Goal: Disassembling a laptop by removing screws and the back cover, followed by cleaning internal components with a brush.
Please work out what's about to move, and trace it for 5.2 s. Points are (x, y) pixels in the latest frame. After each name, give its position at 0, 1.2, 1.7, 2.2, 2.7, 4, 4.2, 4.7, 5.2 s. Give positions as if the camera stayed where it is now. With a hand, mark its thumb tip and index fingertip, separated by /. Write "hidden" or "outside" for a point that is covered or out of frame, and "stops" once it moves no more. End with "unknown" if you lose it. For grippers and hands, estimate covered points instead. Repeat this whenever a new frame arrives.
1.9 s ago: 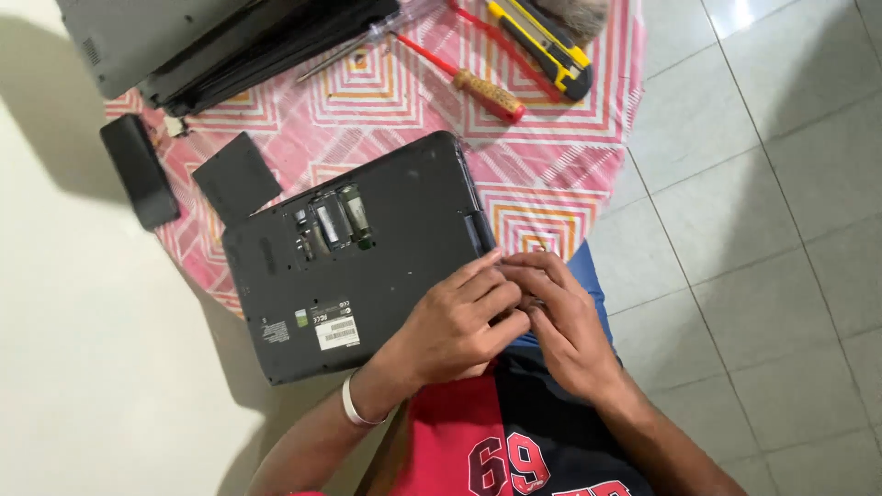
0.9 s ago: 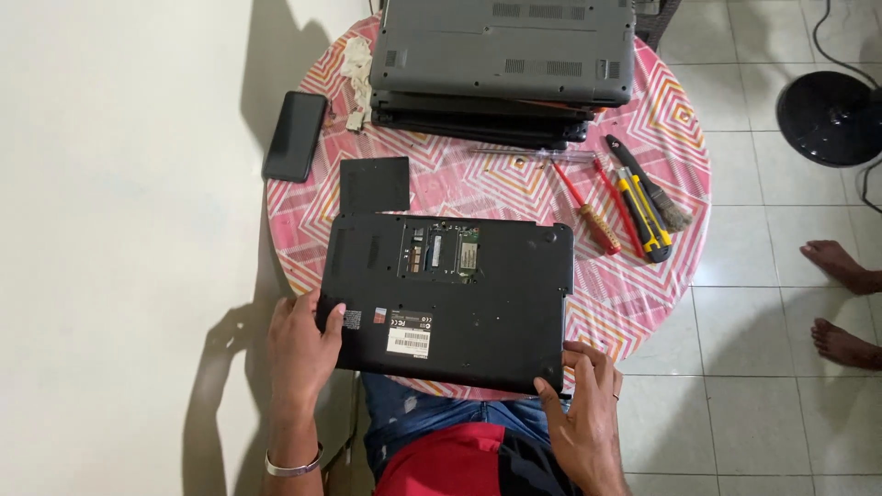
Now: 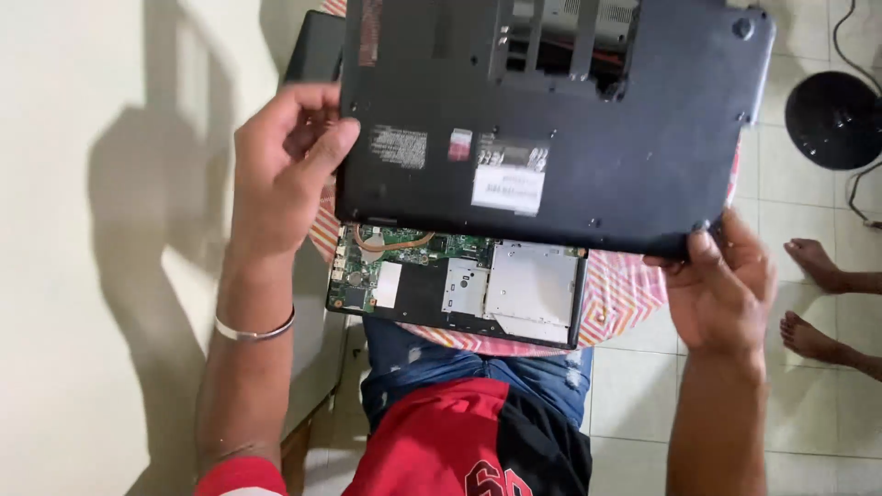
black laptop back cover: (544, 103) (563, 22) outside (565, 19) stops
laptop body with motherboard: (458, 282) (458, 282) (458, 282) (462, 250) (467, 246) (489, 205) stops
silver optical drive: (535, 289) (535, 289) (535, 289) (533, 287) (532, 291) (637, 233) (587, 225) (477, 264) (478, 265)
left hand: (354, 124)/(352, 108) outside outside (405, 94)/(408, 71) (501, 298)/(493, 267) (396, 258)/(398, 243) (459, 281)/(458, 259) (437, 239)/(479, 212) (443, 252)/(470, 233)
right hand: (694, 237)/(688, 218) (723, 36)/(702, 32) (716, 56)/(731, 35) (595, 290)/(597, 276) (576, 304)/(589, 288) (676, 250)/(693, 229) (629, 244)/(652, 224) (504, 299)/(500, 305) (727, 182)/(725, 159)

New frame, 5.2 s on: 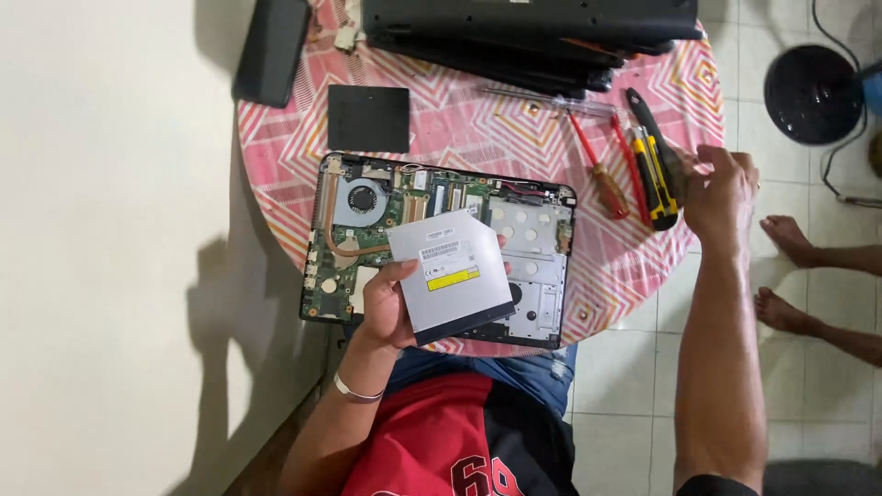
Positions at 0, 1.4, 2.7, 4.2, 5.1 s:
silver optical drive: (449, 273) (442, 265) (484, 312) (487, 298) (457, 297)
black-handled brush: (657, 141) (540, 326) (552, 282) (619, 296) (634, 354)
left hand: (411, 264)/(439, 240) (442, 307)/(432, 240) (469, 331)/(484, 290) (427, 212)/(516, 225) (459, 238)/(495, 230)
right hand: (699, 174)/(697, 150) (528, 308)/(533, 297) (527, 241)/(516, 233) (554, 262)/(554, 245) (550, 345)/(534, 325)

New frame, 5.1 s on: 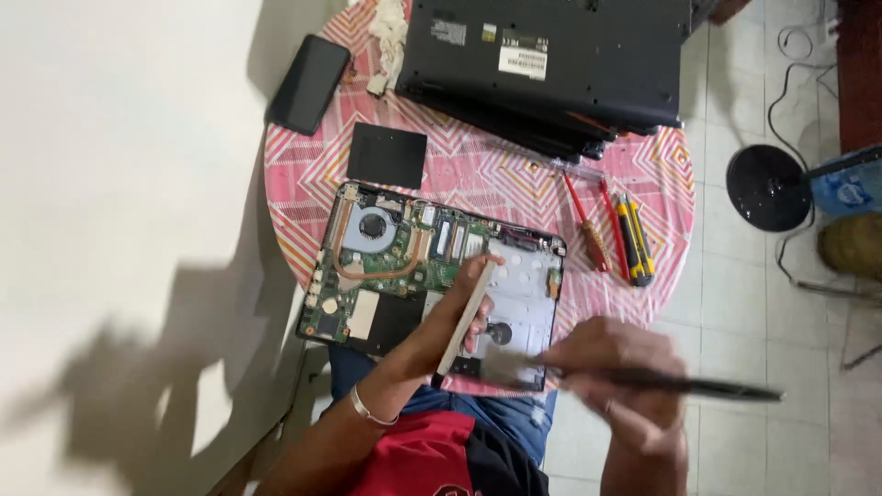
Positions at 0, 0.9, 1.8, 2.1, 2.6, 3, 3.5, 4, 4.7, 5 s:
laptop body with motherboard: (430, 280) (430, 280) (430, 280) (430, 280) (430, 280) (430, 280) (430, 280) (449, 286) (449, 287) (459, 294)
silver optical drive: (466, 321) (485, 293) (498, 346) (493, 347) (500, 345) (477, 312) (656, 234) (644, 217) (636, 219) (636, 219)
black-handled brush: (634, 378) (632, 318) (619, 277) (605, 316) (598, 358) (623, 313) (723, 243) (693, 222) (568, 331) (579, 331)
left hand: (474, 267)/(504, 266) (462, 288)/(471, 275) (493, 294)/(521, 301) (494, 360)/(510, 325) (500, 364)/(513, 327) (467, 293)/(461, 271) (480, 282)/(489, 267) (341, 280)/(323, 254) (349, 307)/(314, 261) (363, 330)/(323, 286)
right hand: (558, 366)/(544, 347) (629, 313)/(595, 287) (565, 286)/(558, 279) (555, 301)/(546, 292) (572, 327)/(560, 322) (600, 324)/(581, 306) (680, 242)/(687, 247) (668, 221)/(666, 231) (553, 335)/(558, 340) (566, 338)/(575, 329)

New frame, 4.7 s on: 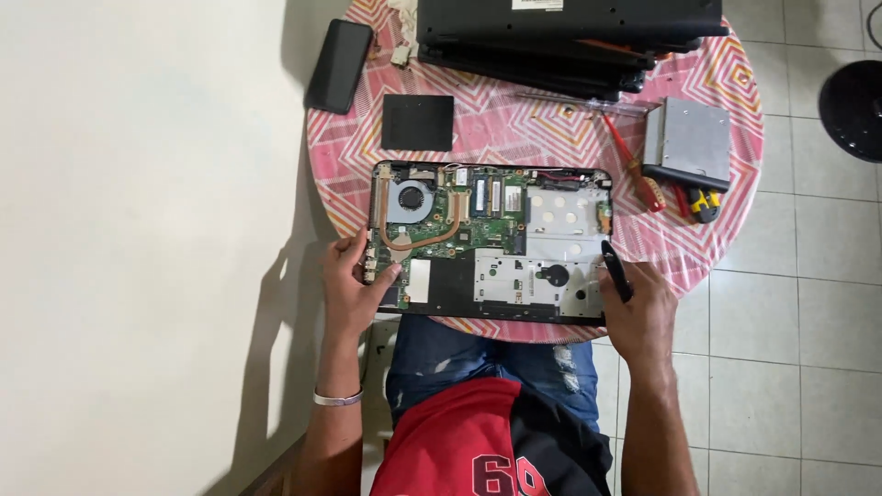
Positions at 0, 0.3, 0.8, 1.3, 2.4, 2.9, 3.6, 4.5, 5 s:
black-handled brush: (617, 273) (629, 272) (619, 290) (645, 307) (625, 286) (646, 268) (646, 216) (627, 224) (623, 222)
left hand: (396, 269)/(360, 229) (411, 288)/(370, 251) (393, 268)/(361, 222) (390, 266)/(363, 227) (394, 258)/(368, 219) (391, 257)/(366, 220) (387, 297)/(366, 258) (427, 318)/(368, 257) (411, 312)/(373, 257)
right hand: (602, 278)/(608, 284) (615, 280)/(626, 270) (605, 293)/(610, 295) (605, 302)/(607, 288) (611, 288)/(611, 276) (620, 281)/(623, 267) (644, 239)/(649, 212) (626, 242)/(631, 212) (567, 255)/(569, 230)

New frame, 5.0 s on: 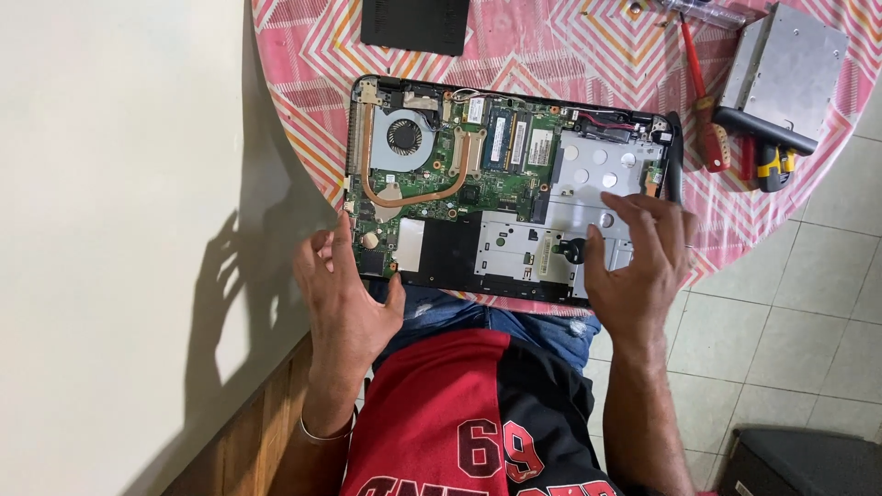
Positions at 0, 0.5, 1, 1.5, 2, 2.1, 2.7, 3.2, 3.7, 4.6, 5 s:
laptop body with motherboard: (507, 190) (507, 193) (508, 194) (495, 195) (495, 193) (495, 193) (487, 190) (504, 198) (499, 198) (504, 187) (498, 186)
red screwdriver with amber handle: (703, 99) (703, 99) (703, 99) (703, 99) (703, 99) (703, 99) (703, 99) (697, 121) (645, 204) (561, 216) (560, 219)
left hand: (395, 277)/(346, 213) (410, 267)/(344, 207) (396, 248)/(341, 191) (397, 248)/(345, 186) (394, 239)/(344, 179) (392, 230)/(346, 177) (399, 232)/(349, 185) (377, 213)/(347, 179) (363, 197)/(338, 160) (384, 279)/(334, 235) (398, 272)/(332, 229)
right hand: (598, 227)/(608, 197) (518, 225)/(542, 190) (518, 219)/(540, 191) (518, 218)/(541, 193) (524, 213)/(556, 188) (538, 205)/(565, 179) (649, 167)/(666, 152) (693, 170)/(717, 137) (648, 232)/(643, 203) (542, 232)/(557, 224) (547, 229)/(556, 223)

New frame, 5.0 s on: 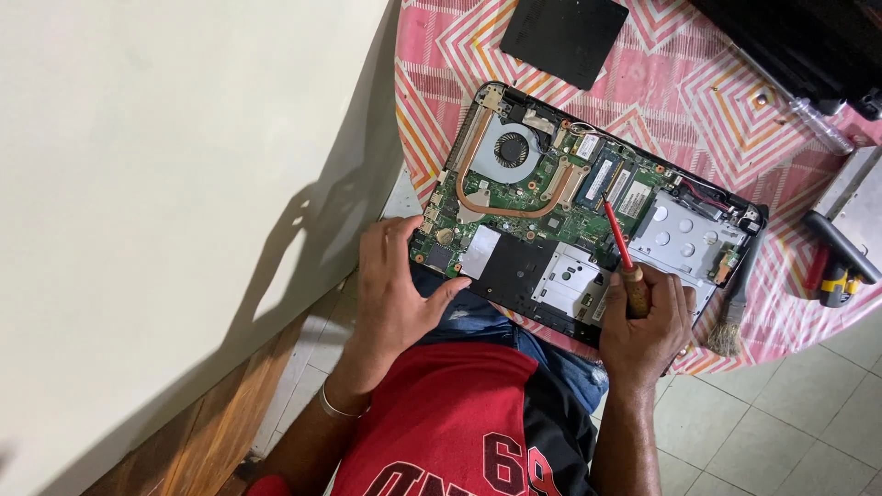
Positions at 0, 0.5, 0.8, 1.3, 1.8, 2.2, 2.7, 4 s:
laptop body with motherboard: (584, 220) (586, 223) (584, 223) (595, 247) stops
red screwdriver with amber handle: (628, 269) (630, 267) (628, 264) (677, 234) (617, 176) (612, 175) (605, 178) (589, 193)
left hand: (468, 273)/(422, 214) (462, 280)/(424, 212) (460, 280)/(424, 213) (547, 177)/(578, 155) (564, 199)/(571, 194) (560, 199)/(577, 188) (565, 201)/(578, 186) (599, 210)/(595, 193)
right hand: (619, 275)/(628, 272) (623, 272)/(630, 270) (621, 276)/(630, 270) (689, 238)/(736, 223) (620, 187)/(648, 145) (615, 187)/(639, 143) (614, 190)/(622, 147) (585, 236)/(576, 171)

